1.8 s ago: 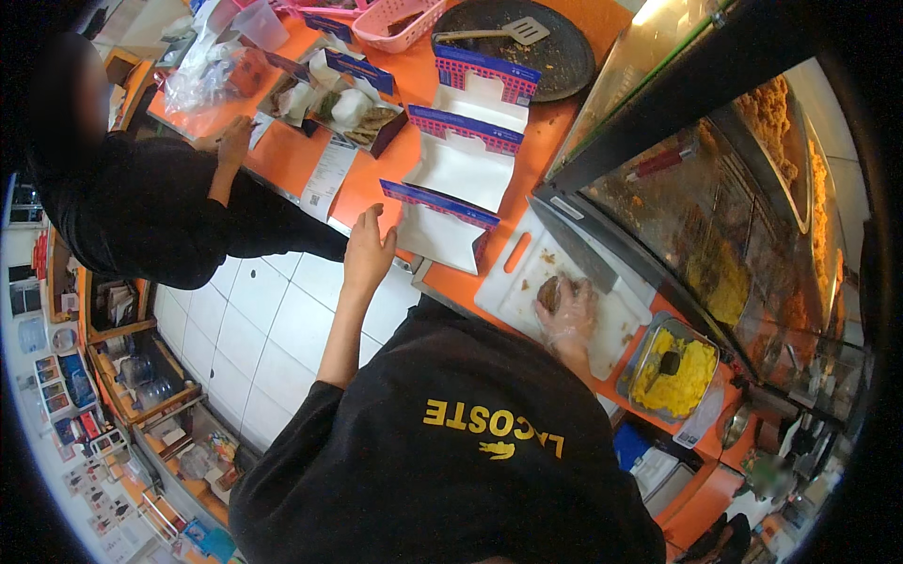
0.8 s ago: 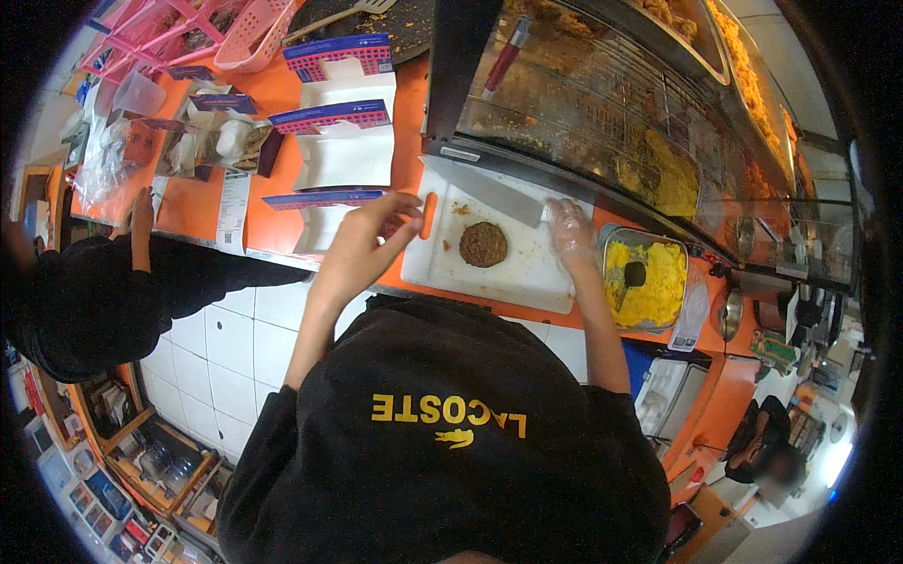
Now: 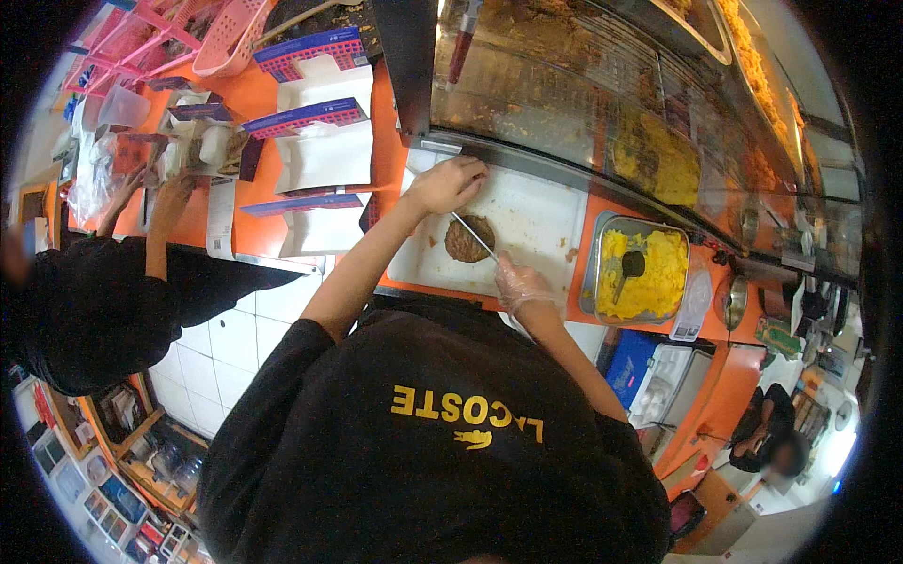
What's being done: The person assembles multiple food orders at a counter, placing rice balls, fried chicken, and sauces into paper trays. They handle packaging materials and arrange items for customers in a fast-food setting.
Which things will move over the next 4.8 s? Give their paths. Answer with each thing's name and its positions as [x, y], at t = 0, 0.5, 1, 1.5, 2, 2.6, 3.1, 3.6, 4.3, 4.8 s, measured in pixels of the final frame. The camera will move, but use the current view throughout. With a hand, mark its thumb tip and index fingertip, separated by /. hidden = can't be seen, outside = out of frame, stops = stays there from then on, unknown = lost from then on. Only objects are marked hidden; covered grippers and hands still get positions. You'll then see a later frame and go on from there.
round brown meat patty: [470, 238] [470, 238] [470, 238] [470, 238] [470, 238] [460, 238] [477, 227] [473, 230] [109, 242] [98, 162]
kitchen knife with white handle: [476, 237] [471, 238] [469, 238] [492, 227] [501, 220] [499, 180] stops
left hand: [481, 184]/[482, 174] [479, 184]/[483, 172] [480, 190]/[492, 166] [508, 181]/[514, 172] [473, 156]/[485, 148] [321, 228]/[333, 217] [301, 206]/[314, 199] [284, 211]/[294, 202] [252, 240]/[261, 229] [205, 269]/[213, 260]
right hand: [499, 262]/[503, 289] [494, 259]/[502, 281] [490, 275]/[496, 275] [504, 260]/[513, 269] [520, 256]/[523, 235] [452, 247]/[457, 212] [481, 219]/[495, 195] [487, 213]/[489, 193] [218, 124]/[209, 118] [174, 111]/[165, 113]

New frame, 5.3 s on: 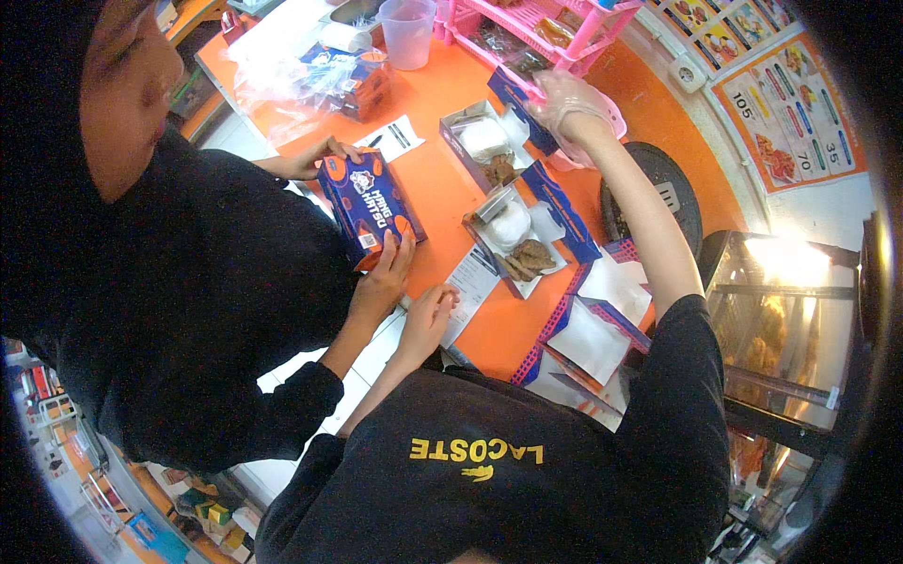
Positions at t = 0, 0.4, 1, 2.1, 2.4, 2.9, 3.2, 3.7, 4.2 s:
left hand: [450, 297]/[452, 293] [483, 237]/[471, 238] [456, 299]/[456, 305] [473, 427]/[467, 422] [554, 476]/[539, 476] [637, 496]/[629, 493] unknown
right hand: [534, 101]/[543, 94] [531, 145]/[530, 143] [581, 146]/[586, 124] [614, 552]/[634, 531] [602, 547]/[618, 533] [623, 541]/[630, 528] [660, 541]/[673, 528] [650, 553]/[662, 540] [638, 526]/[655, 515]

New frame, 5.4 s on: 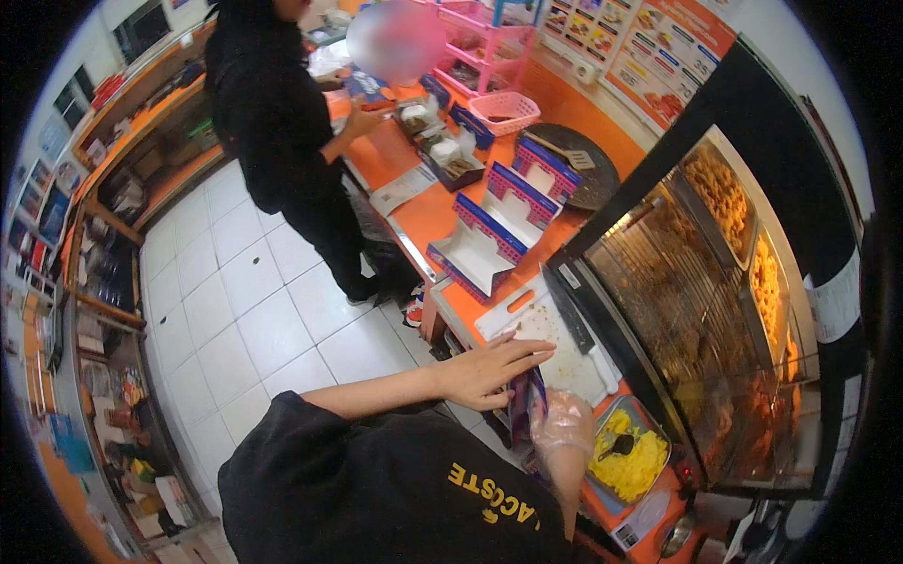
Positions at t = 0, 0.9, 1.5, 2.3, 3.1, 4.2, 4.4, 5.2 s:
blue and pink paper food box: [528, 409] [478, 282] [451, 321] [535, 318] stops
paper-wrapped rice ball: hidden hidden hidden hidden hidden [752, 531] [756, 540] [717, 551]
left hand: [506, 394]/[546, 346] [444, 265]/[454, 228] [391, 313]/[409, 282] [510, 353]/[515, 347] [631, 538]/[646, 541] outside [719, 563]/[721, 558] [728, 546]/[720, 543]
right hand: [537, 400]/[546, 397] [564, 359]/[572, 339] [517, 326]/[515, 301] [558, 371]/[584, 367] outside [733, 554]/[738, 545] [750, 551]/[756, 541] [744, 514]/[749, 506]

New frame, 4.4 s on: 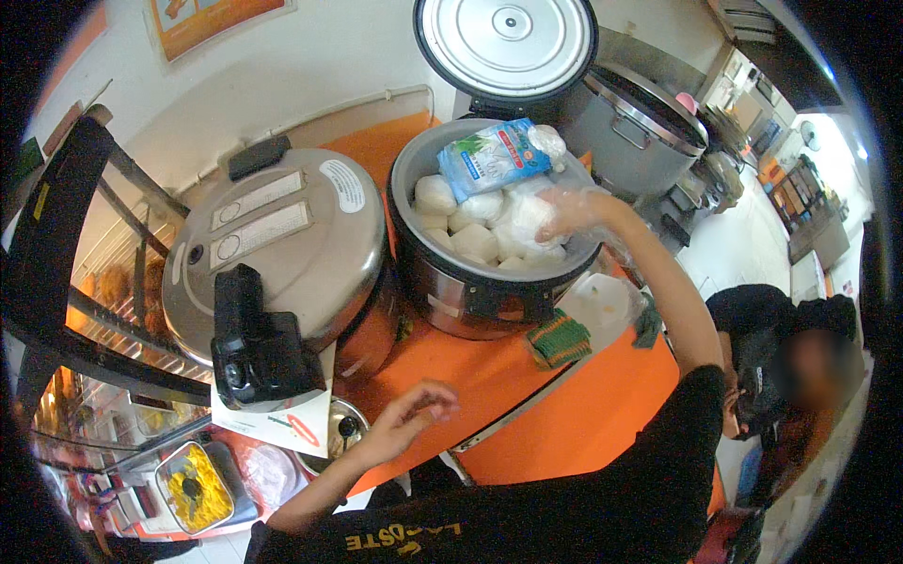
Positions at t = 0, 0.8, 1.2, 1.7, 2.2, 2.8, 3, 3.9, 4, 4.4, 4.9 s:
paper-wrapped rice ball: [528, 221] [414, 405] [427, 377] [418, 406] [434, 405] hidden hidden [431, 429] [421, 431] [376, 479] outside
paper-wrapped rice ball: hidden [462, 209] [473, 199] [428, 394] [436, 390] [416, 386] [417, 397] [419, 451] [411, 453] [390, 493] outside
paper-wrapped rice ball: hidden hidden hidden hidden [522, 192] [439, 394] [412, 435] [406, 473] [402, 478] [397, 517] outside
paper-wrapped rice ball: hidden hidden hidden hidden hidden hidden hidden [530, 212] [515, 220] [537, 203] [308, 505]
blue printed plastic bag: [497, 157] [497, 157] [517, 152] [519, 162] [519, 162] [519, 162] [519, 162] [500, 170] [494, 175] hidden hidden
left hand: [441, 416]/[448, 391] [394, 396]/[415, 378] [416, 383]/[405, 345] [395, 384]/[423, 371] [408, 385]/[437, 374] [395, 358]/[434, 349] [404, 373]/[436, 356] [383, 482]/[415, 418] [385, 489]/[409, 422] [355, 525]/[388, 453] outside
right hand: [544, 246]/[538, 215] [469, 233]/[474, 208] [463, 211]/[464, 188] [453, 219]/[459, 204] [497, 213]/[506, 190] [436, 406]/[414, 356] [433, 437]/[424, 404] [535, 226]/[535, 208] [537, 238]/[537, 217] [557, 228]/[536, 176] [292, 526]/[281, 484]

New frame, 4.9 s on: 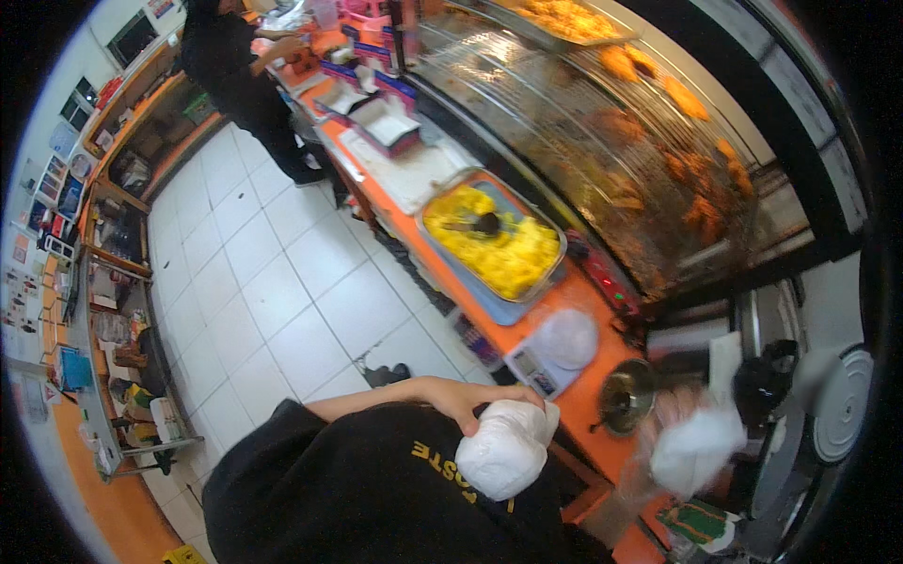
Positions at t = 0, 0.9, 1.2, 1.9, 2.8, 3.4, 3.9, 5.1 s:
paper-wrapped rice ball: [529, 419] [281, 194] [304, 160] [339, 117] [337, 97] [370, 122] [353, 104] [395, 67]
paper-wrapped rice ball: [514, 436] [260, 192] [285, 150] [323, 99] [316, 58] [378, 92] [365, 81] [365, 81]
paper-wrapped rice ball: [498, 458] [253, 215] [286, 164] [363, 112] [346, 99] [335, 90] stops
paper-wrapped rice ball: [697, 448] [391, 124] [367, 103] stops
left hand: [464, 445]/[543, 412] [213, 201]/[268, 188] [256, 141]/[290, 154] [311, 91]/[333, 100] [316, 63]/[332, 65] [361, 88]/[370, 97] [340, 69]/[352, 73] [341, 111]/[347, 104]
right hand: [637, 425]/[653, 394] [389, 124]/[410, 124] [272, 136]/[276, 114] [346, 103]/[376, 105] [299, 59]/[311, 41] [370, 85]/[392, 91] [353, 66]/[369, 69] [394, 56]/[395, 63]

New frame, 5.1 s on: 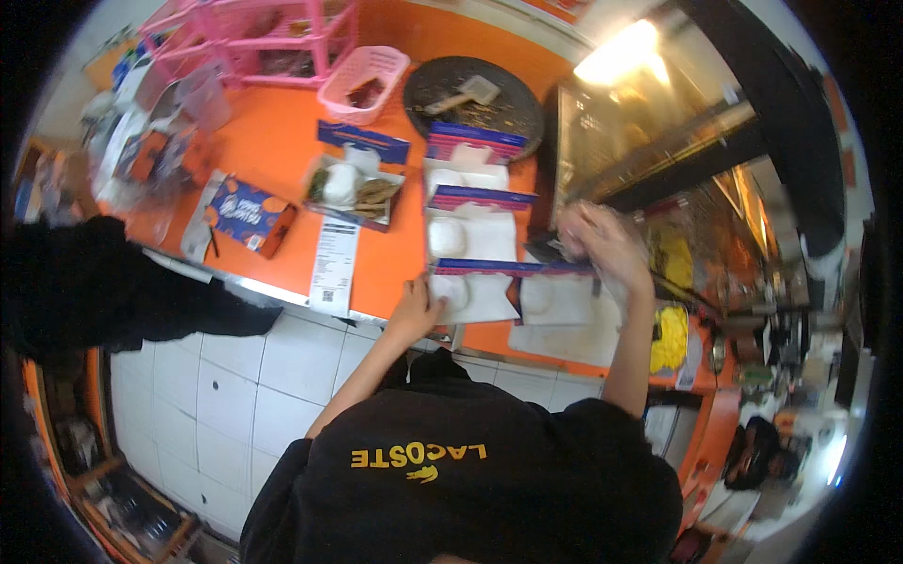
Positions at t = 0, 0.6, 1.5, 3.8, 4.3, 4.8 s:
blue and pink paper food box: [556, 296] [515, 292] [546, 298] stops
fried chicken piece: hidden hidden hidden hidden [462, 296] [495, 300]
sliding glass warmer door: hidden [729, 280] [705, 268] hidden hidden [724, 262]
left hand: [439, 300]/[420, 275] [394, 270]/[399, 259] [625, 267]/[602, 256] [462, 328]/[456, 318] [460, 340]/[438, 314] [453, 336]/[438, 357]
right hand: [568, 228]/[559, 232] [546, 303]/[553, 296] [738, 315]/[741, 306] [555, 308]/[557, 286] [451, 302]/[447, 285] [585, 339]/[573, 323]

